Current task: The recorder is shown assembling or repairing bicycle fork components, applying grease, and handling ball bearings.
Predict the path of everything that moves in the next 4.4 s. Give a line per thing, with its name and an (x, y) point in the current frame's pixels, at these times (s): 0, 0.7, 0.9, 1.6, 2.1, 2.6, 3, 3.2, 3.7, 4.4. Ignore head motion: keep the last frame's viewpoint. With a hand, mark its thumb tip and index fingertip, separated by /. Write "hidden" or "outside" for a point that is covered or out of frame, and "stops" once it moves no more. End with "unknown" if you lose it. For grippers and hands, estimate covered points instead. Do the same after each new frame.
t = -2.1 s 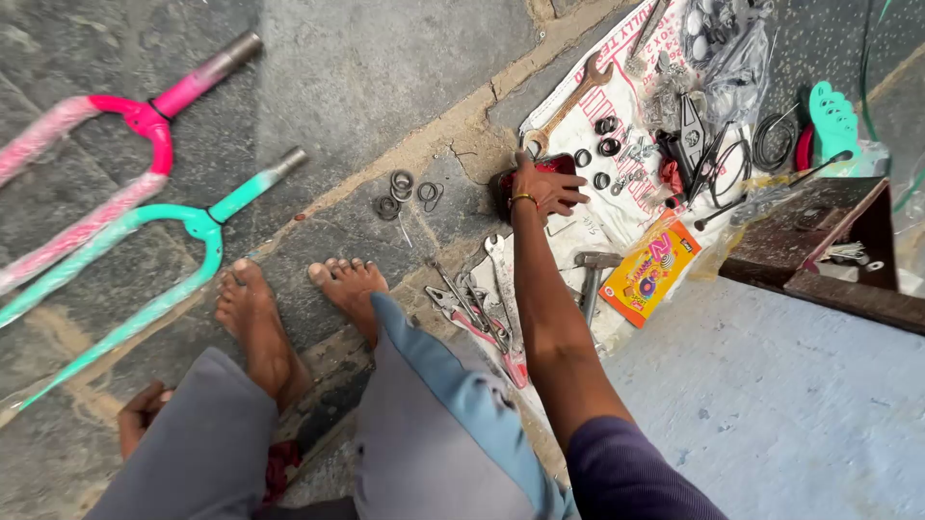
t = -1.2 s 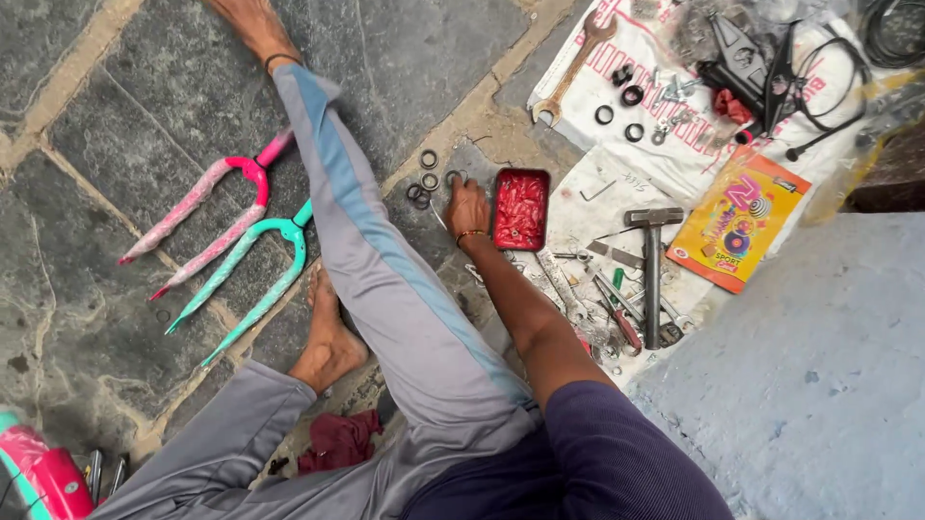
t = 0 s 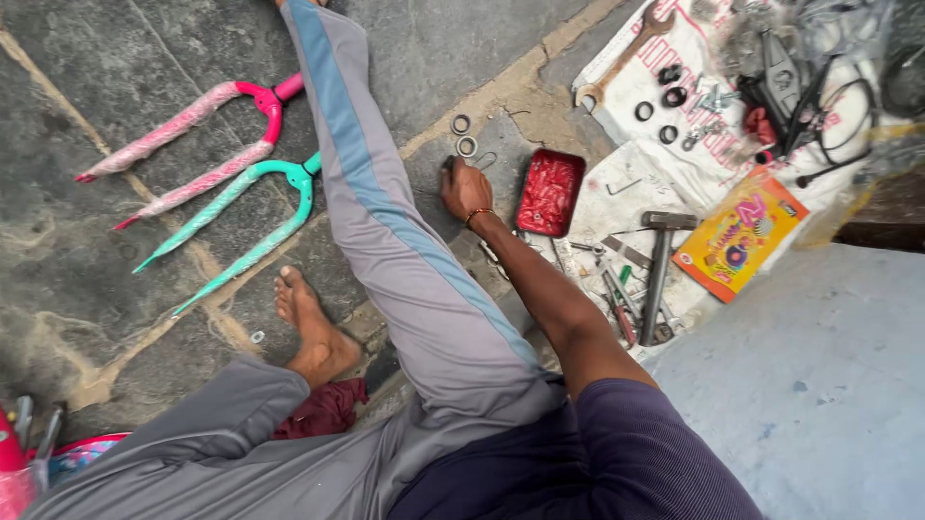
metal bearing ring: hidden hidden hidden hidden (324, 367) (362, 343) (378, 407) (373, 424) (369, 416) (380, 412)
metal bearing ring: (449, 165) outside outside (420, 385) (338, 502) outside hidden hidden outside outside
left hand: (268, 519)/(281, 468) (399, 378)/(443, 371) (389, 380)/(445, 375) (392, 376)/(420, 350) (298, 378)/(322, 343) (341, 366)/(343, 326) (361, 420)/(354, 385) (355, 429)/(349, 410) (360, 430)/(351, 404) (371, 423)/(362, 404)
right hand: (452, 176)/(460, 173) (438, 452)/(428, 431) (446, 441)/(441, 430) (468, 373)/(457, 342) (523, 229)/(540, 197) (561, 247)/(536, 219) (468, 519)/(446, 405) (460, 519)/(421, 413) (443, 498)/(417, 399) (426, 480)/(423, 380)

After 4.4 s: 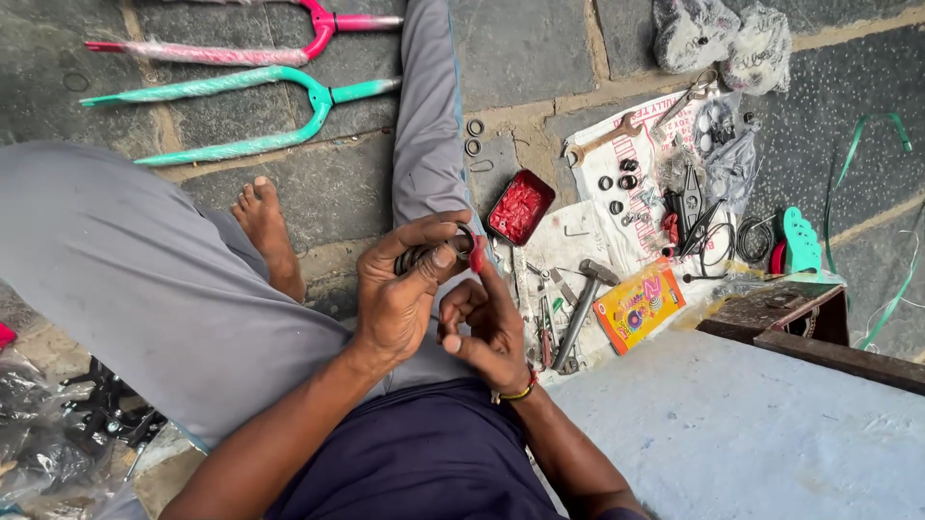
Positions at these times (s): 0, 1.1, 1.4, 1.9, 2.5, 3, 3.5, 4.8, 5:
metal bearing ring: (461, 244) (464, 247) (459, 247) (460, 240) (459, 244) (462, 243) (463, 256) (457, 152) (457, 152)
metal bearing ring: hidden hidden hidden hidden hidden hidden hidden (450, 219) (471, 221)
metal bearing ring: (409, 261) (413, 267) (411, 268) (413, 263) (411, 266) (414, 265) (417, 260) (433, 233) (453, 239)
left hand: (445, 255)/(449, 231) (452, 259)/(456, 239) (457, 263)/(454, 234) (457, 261)/(454, 232) (457, 261)/(454, 232) (456, 260)/(454, 229) (453, 253)/(453, 209) (431, 209)/(444, 218) (442, 211)/(452, 225)
right hand: (453, 342)/(481, 249) (450, 337)/(487, 252) (444, 330)/(480, 262) (447, 327)/(486, 252) (449, 320)/(487, 259) (455, 337)/(484, 254) (473, 272)/(498, 174) (522, 224)/(562, 176) (567, 243)/(611, 191)

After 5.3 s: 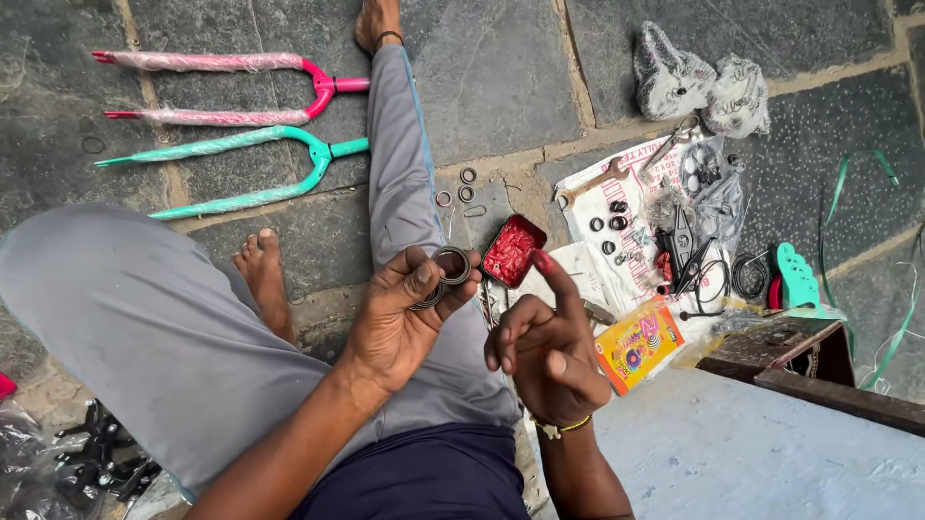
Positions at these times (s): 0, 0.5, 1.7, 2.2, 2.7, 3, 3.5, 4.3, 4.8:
metal bearing ring: (426, 295) (389, 285) (399, 294) (403, 303) (400, 302) (397, 301) (398, 299) (404, 300) (406, 304)
left hand: (426, 262)/(434, 265) (419, 271)/(431, 248) (437, 284)/(436, 253) (446, 288)/(445, 272) (440, 291)/(436, 267) (440, 288)/(437, 274) (435, 288)/(435, 266) (444, 287)/(445, 270) (452, 292)/(444, 264)
right hand: (557, 356)/(543, 254) (459, 381)/(471, 265) (444, 349)/(482, 278) (435, 347)/(477, 277) (433, 367)/(475, 282) (444, 338)/(467, 282) (440, 368)/(474, 272) (437, 363)/(475, 272) (440, 350)/(477, 277)

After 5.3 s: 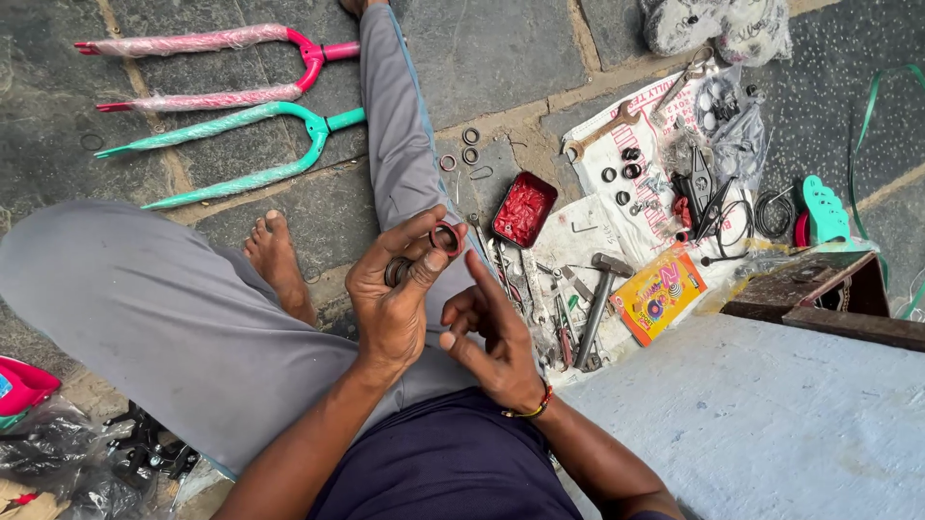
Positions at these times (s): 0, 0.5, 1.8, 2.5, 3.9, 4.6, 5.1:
metal bearing ring: (445, 238) (453, 247) (455, 128) (455, 128) hidden hidden hidden
metal bearing ring: hidden hidden (419, 150) (436, 164) (469, 232) stops
metal bearing ring: (399, 272) (413, 267) (406, 180) (413, 187) (425, 256) stops
left hand: (438, 254)/(431, 225) (450, 249)/(446, 204) (401, 150)/(416, 148) (427, 176)/(422, 145) (453, 239)/(460, 216) (457, 242)/(457, 217) (463, 249)/(463, 216)
right hand: (448, 335)/(475, 249) (474, 264)/(492, 149) (544, 206)/(536, 181) (539, 215)/(541, 196) (555, 324)/(510, 253) (532, 327)/(492, 254) (508, 326)/(497, 232)

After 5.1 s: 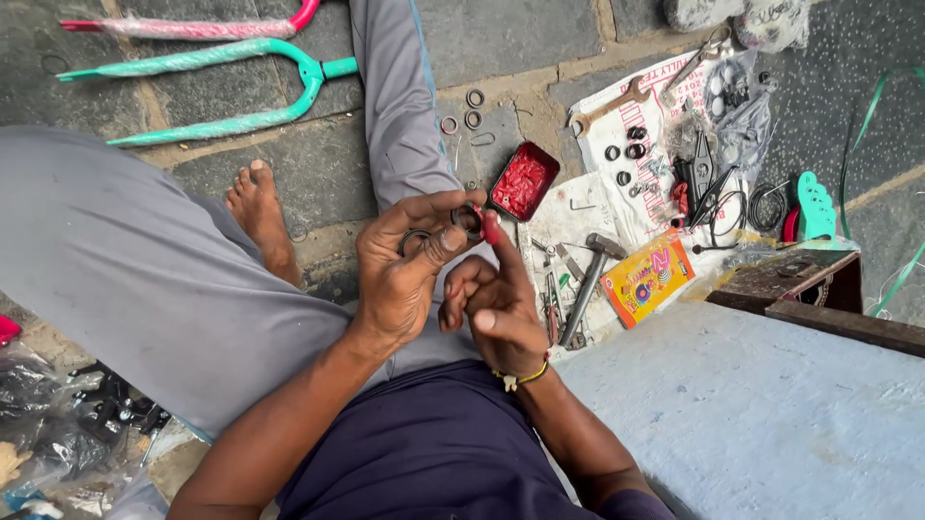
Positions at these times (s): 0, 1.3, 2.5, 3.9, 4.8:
left hand: (457, 234)/(461, 199) (456, 233)/(457, 201) (456, 233)/(460, 202) (451, 228)/(456, 199) (453, 234)/(450, 184)
right hand: (494, 322)/(495, 221) (465, 317)/(491, 223) (462, 318)/(495, 225) (460, 323)/(480, 238) (490, 268)/(549, 183)

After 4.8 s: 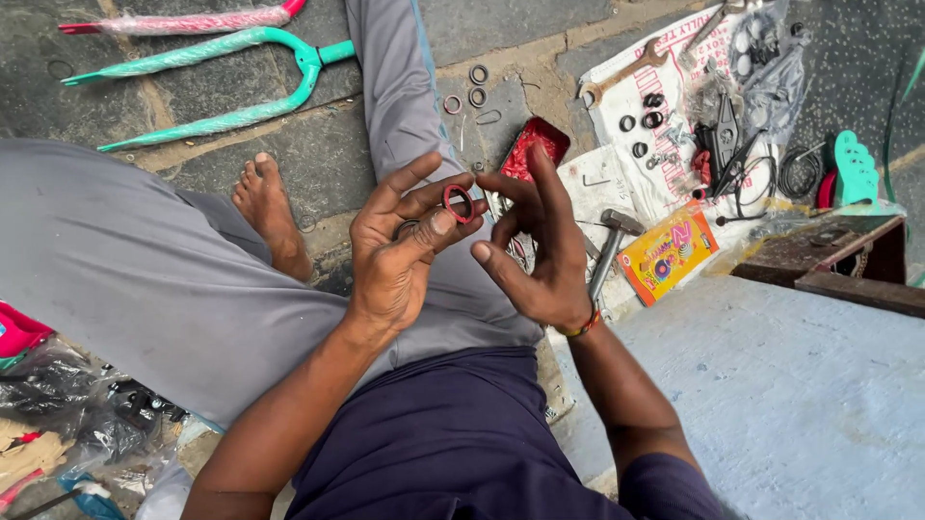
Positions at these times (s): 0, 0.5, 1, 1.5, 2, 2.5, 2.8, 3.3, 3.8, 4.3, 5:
metal bearing ring: (458, 204) (456, 207) (555, 31) (538, 47) (514, 70) (474, 106) (474, 106) hidden hidden hidden hidden
metal bearing ring: (408, 231) (314, 172) (212, 107) (179, 9) outside (444, 157) (455, 217) (414, 212) (391, 269) hidden hidden
left hand: (442, 217)/(438, 164) (424, 215)/(433, 178) (211, 86)/(208, 45) (148, 5)/(174, 5) outside (433, 174)/(429, 130) (427, 219)/(436, 198) (396, 219)/(397, 187) (434, 240)/(424, 235) (444, 251)/(442, 228) (443, 253)/(436, 234)
right hand: (483, 250)/(539, 159) (461, 238)/(452, 117) (542, 55)/outside (437, 125)/(457, 96) (556, 62)/(585, 40) (527, 323)/(499, 182) (502, 343)/(477, 209) (507, 323)/(470, 214) (519, 298)/(473, 212) (488, 305)/(464, 219) (481, 313)/(458, 229)

